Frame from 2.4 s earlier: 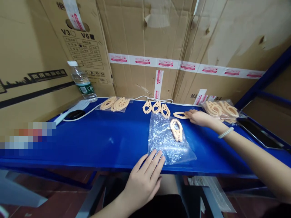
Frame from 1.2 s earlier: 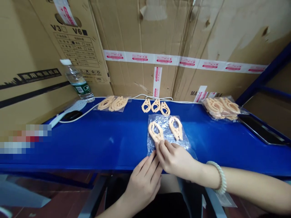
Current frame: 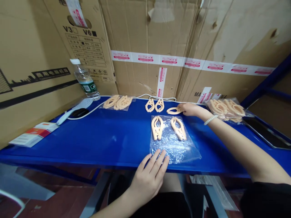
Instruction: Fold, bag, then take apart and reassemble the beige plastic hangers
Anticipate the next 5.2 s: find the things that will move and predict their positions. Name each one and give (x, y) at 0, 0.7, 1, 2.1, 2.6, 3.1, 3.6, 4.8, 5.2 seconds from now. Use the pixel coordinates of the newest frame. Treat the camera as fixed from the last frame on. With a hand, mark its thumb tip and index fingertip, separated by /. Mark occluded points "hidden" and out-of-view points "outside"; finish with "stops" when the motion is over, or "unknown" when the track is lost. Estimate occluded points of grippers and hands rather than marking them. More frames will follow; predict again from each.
clear plastic bag: (173, 140) (173, 141) (173, 139) (170, 142) (172, 140) (172, 140) (172, 140) (172, 135) (170, 135)
beige folding hanger: (175, 111) (187, 160) (177, 152) (177, 128) stops
beige folding hanger: (160, 105) (160, 105) (160, 105) (160, 105) (159, 106) (170, 110) (187, 147) (160, 130) (158, 128)
left hand: (162, 172)/(169, 157) (162, 171)/(168, 158) (163, 173)/(169, 158) (163, 173)/(169, 158) (163, 172)/(169, 158) (162, 171)/(169, 158) (161, 171)/(168, 158) (162, 172)/(167, 163) (162, 172)/(167, 161)
right hand: (183, 111)/(178, 109) (216, 175)/(201, 171) (189, 177)/(183, 178) (174, 130)/(176, 130) (164, 108)/(156, 104) (178, 109)/(174, 109) (216, 170)/(201, 158) (161, 147)/(161, 146) (164, 151)/(161, 148)

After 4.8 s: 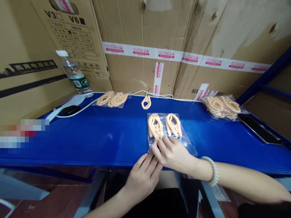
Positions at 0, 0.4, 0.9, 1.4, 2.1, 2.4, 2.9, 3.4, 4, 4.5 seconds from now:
clear plastic bag: (168, 132) (167, 132) (169, 138) (169, 138) (168, 136) (167, 133) (167, 140) (168, 136) (165, 144) (166, 145)
beige folding hanger: (156, 127) (154, 125) (154, 125) (154, 125) (154, 125) (154, 125) (154, 125) (155, 126) (151, 141) (151, 143)
beige folding hanger: (146, 102) (146, 102) (146, 102) (152, 104) (174, 149) (170, 138) (173, 127) (173, 129) (170, 142) (171, 143)
left hand: (158, 170)/(163, 161) (158, 170)/(163, 159) (158, 169)/(165, 156) (158, 169)/(165, 156) (159, 171)/(165, 156) (159, 171)/(165, 157) (155, 176)/(164, 161) (151, 152)/(156, 152) (144, 150)/(151, 149) (143, 164)/(146, 164)
right hand: (157, 145)/(157, 144) (160, 149)/(157, 145) (153, 102)/(143, 98) (161, 104)/(157, 103) (182, 171)/(176, 171) (171, 158)/(169, 157) (186, 138)/(180, 136) (194, 144)/(193, 147) (189, 151)/(182, 150) (191, 159)/(182, 154)

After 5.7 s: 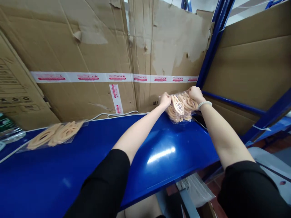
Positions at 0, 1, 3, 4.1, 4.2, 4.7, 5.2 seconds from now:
clear plastic bag: (55, 134) (55, 134) (55, 134) (61, 130) (66, 130) (109, 148) (113, 142)
left hand: (171, 97)/(169, 97) (197, 174)/(207, 170) (154, 173)/(162, 170) (80, 127)/(70, 120) (83, 131)/(75, 121) (96, 175)/(112, 135) (100, 167)/(111, 135)
right hand: (187, 93)/(188, 93) (106, 140)/(107, 140) (22, 189)/(16, 194) (78, 179)/(74, 181) (97, 163)/(91, 165) (124, 157)/(119, 132) (122, 137)/(123, 137)

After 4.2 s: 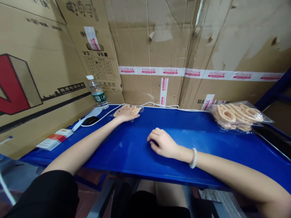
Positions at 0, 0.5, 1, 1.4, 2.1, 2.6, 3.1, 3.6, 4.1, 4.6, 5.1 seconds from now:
clear plastic bag: (129, 111) (160, 134) (162, 130) (162, 130) (162, 131) (168, 125) (169, 119) (160, 114) (154, 104) (124, 104) (120, 112)
beige folding hanger: hidden hidden hidden hidden hidden hidden hidden (182, 124) (178, 121) stops
beige folding hanger: hidden hidden hidden hidden hidden hidden hidden (162, 116) (152, 113) (152, 113) (147, 118)
left hand: (140, 115)/(134, 107) (152, 151)/(164, 125) (154, 146)/(161, 125) (158, 124)/(157, 118) (157, 119)/(158, 125) (163, 108)/(160, 115) (167, 101)/(171, 103) (162, 98)/(168, 95) (157, 89)/(164, 86) (117, 91)/(120, 89) (157, 138)/(165, 127)
right hand: (152, 142)/(148, 143) (171, 146)/(167, 124) (172, 129)/(171, 129) (176, 120)/(177, 121) (179, 132)/(180, 132) (185, 127)/(183, 126) (182, 124)/(181, 126) (181, 123)/(180, 122) (179, 124)/(178, 120) (179, 124)/(178, 120) (175, 135)/(178, 119)

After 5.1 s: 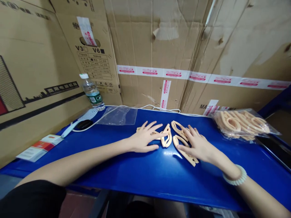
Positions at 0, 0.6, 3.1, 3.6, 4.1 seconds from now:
beige folding hanger: (185, 150) (180, 122) (180, 122) (182, 122) (182, 134)
beige folding hanger: (180, 131) (180, 116) stops
beige folding hanger: (166, 136) (169, 116) (171, 115) stops
beige folding hanger: (149, 133) (154, 116) (158, 115) stops
left hand: (158, 148)/(167, 136) (164, 122)/(168, 119) unknown
right hand: (178, 145)/(181, 126) (178, 131)/(173, 123) (185, 126)/(187, 126) (187, 123)/(189, 124) (190, 121)/(189, 126)

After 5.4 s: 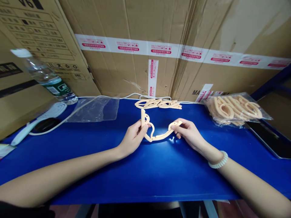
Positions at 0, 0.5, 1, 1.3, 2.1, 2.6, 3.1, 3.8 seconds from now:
beige folding hanger: (154, 132) (153, 138) (147, 148) (146, 151) (146, 148) (149, 137) (152, 137) (158, 134)
beige hanger hook: hidden (185, 123) (177, 132) (176, 133) (190, 135) (180, 124) (183, 125) (183, 126)
left hand: (149, 124)/(151, 127) (158, 131)/(151, 137) (164, 140)/(162, 140) (161, 139)/(158, 146) (160, 134)/(159, 142) (153, 125)/(157, 122) (153, 126)/(158, 120) (159, 129)/(161, 131)
right hand: (170, 126)/(172, 127) (171, 130)/(171, 126) (166, 137)/(166, 136) (165, 137)/(164, 138) (178, 131)/(171, 133) (185, 126)/(180, 114) (184, 122)/(182, 111) (163, 144)/(161, 146)

